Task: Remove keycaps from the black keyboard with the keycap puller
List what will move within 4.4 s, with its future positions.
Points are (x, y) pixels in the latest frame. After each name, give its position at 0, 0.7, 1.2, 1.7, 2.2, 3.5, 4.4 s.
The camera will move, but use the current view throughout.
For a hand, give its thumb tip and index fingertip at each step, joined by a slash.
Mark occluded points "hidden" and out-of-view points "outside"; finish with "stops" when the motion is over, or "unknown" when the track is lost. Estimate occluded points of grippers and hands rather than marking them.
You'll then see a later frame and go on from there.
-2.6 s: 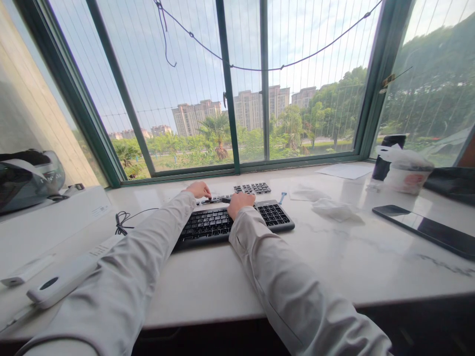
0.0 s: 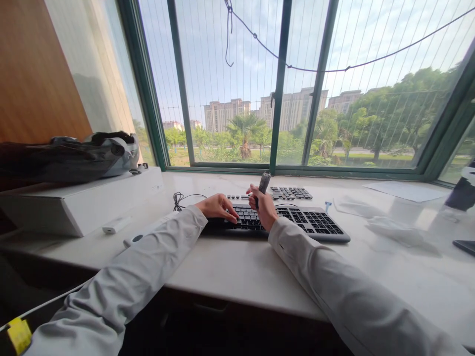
dark pen-shaped keycap puller tool: (262, 189) (256, 194) (252, 196) (249, 194) (249, 196) (258, 195) (257, 193)
right hand: (251, 184)/(248, 194) (247, 186)/(245, 199) (239, 192)/(242, 201) (237, 192)/(240, 202) (237, 191)/(244, 206) (246, 189)/(252, 204) (244, 185)/(249, 203)

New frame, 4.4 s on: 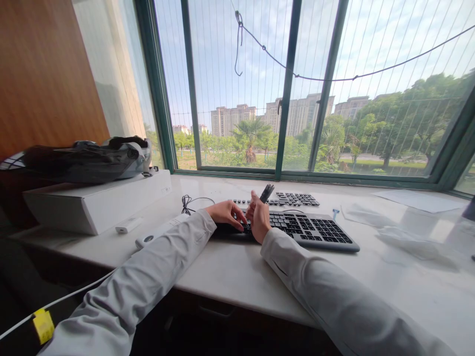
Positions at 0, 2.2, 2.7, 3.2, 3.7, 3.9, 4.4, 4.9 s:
dark pen-shaped keycap puller tool: (263, 198) (254, 201) stops
left hand: (242, 231)/(246, 224) (242, 230)/(240, 225) stops
right hand: (252, 190)/(256, 208) (241, 199)/(247, 213) stops

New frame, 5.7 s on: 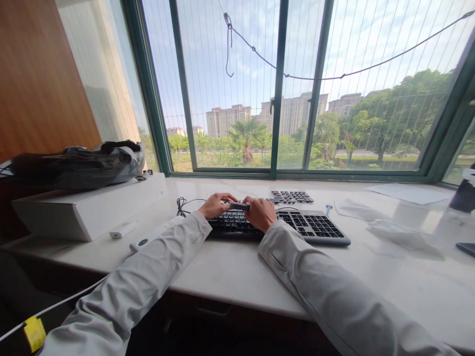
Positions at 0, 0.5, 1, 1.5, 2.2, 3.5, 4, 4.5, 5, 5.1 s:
dark pen-shaped keycap puller tool: (240, 207) (239, 207) (251, 198) (244, 204) (243, 205) (250, 205) (278, 203) (266, 208) (270, 207) (270, 207)
small black keycap: hidden hidden hidden hidden hidden hidden (233, 202) (225, 197) (240, 191) (242, 193)
left hand: (231, 207)/(237, 204) (237, 204)/(237, 202) (235, 201)/(234, 201) (239, 207)/(238, 206) (238, 199)/(236, 208) (237, 204)/(238, 201) (233, 205)/(235, 201) (227, 200)/(225, 198) (243, 193)/(239, 192) (245, 195)/(241, 193)
right hand: (247, 208)/(245, 204) (245, 209)/(241, 203) (257, 200)/(254, 200) (250, 206)/(248, 206) (246, 205)/(244, 198) (253, 207)/(250, 202) (283, 204)/(283, 203) (278, 212)/(276, 211) stops

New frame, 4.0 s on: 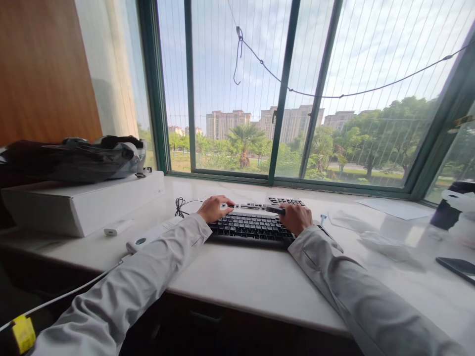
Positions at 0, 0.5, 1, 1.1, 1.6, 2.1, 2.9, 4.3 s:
dark pen-shaped keycap puller tool: (277, 210) (265, 214) (268, 213) (269, 213) (270, 212) (270, 212) (271, 212) (269, 209)
small black keycap: (233, 206) (225, 200) (239, 196) (241, 198) (244, 201) (243, 204) (243, 204) hidden
left hand: (233, 209)/(235, 206) (228, 204)/(225, 201) (242, 198)/(239, 196) (244, 199)/(240, 197) (248, 204)/(244, 201) (248, 205)/(244, 202) (248, 205)/(243, 204) (230, 215)/(229, 217)
right hand: (281, 211)/(281, 210) (276, 219)/(274, 217) (278, 219)/(275, 216) (279, 219)/(276, 215) (279, 218)/(277, 216) (279, 218)/(277, 216) (279, 218)/(277, 217) (275, 209)/(274, 209)

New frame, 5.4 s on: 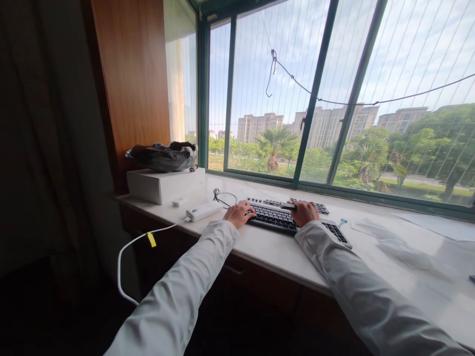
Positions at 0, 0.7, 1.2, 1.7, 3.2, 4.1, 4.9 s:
dark pen-shaped keycap puller tool: (289, 207) (285, 208) (291, 200) (279, 194) hidden (263, 193) (262, 197)
right hand: (290, 204)/(292, 208) (287, 205)/(287, 209) (289, 202)/(290, 206) (269, 187)/(268, 194) unknown

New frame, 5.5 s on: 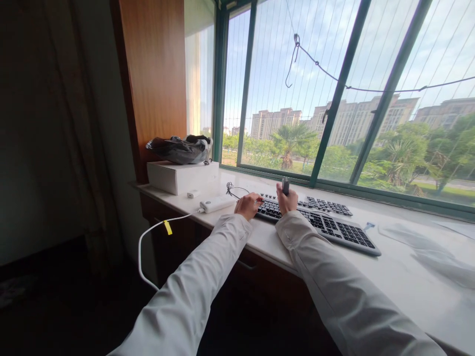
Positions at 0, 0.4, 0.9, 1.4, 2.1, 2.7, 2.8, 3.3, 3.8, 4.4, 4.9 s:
dark pen-shaped keycap puller tool: (286, 189) (266, 201) (267, 200) (272, 195) (267, 199) (267, 198) (269, 197) (267, 197) (266, 198) (272, 192) (269, 196)
right hand: (276, 186)/(279, 196) (268, 204)/(262, 197) (268, 203)/(264, 198) (270, 197)/(268, 197) (268, 201)/(265, 198) (269, 200)/(266, 198) (270, 199)/(268, 198) (271, 200)/(270, 199) (270, 200)/(269, 200) (275, 193)/(274, 198) (273, 199)/(272, 201)

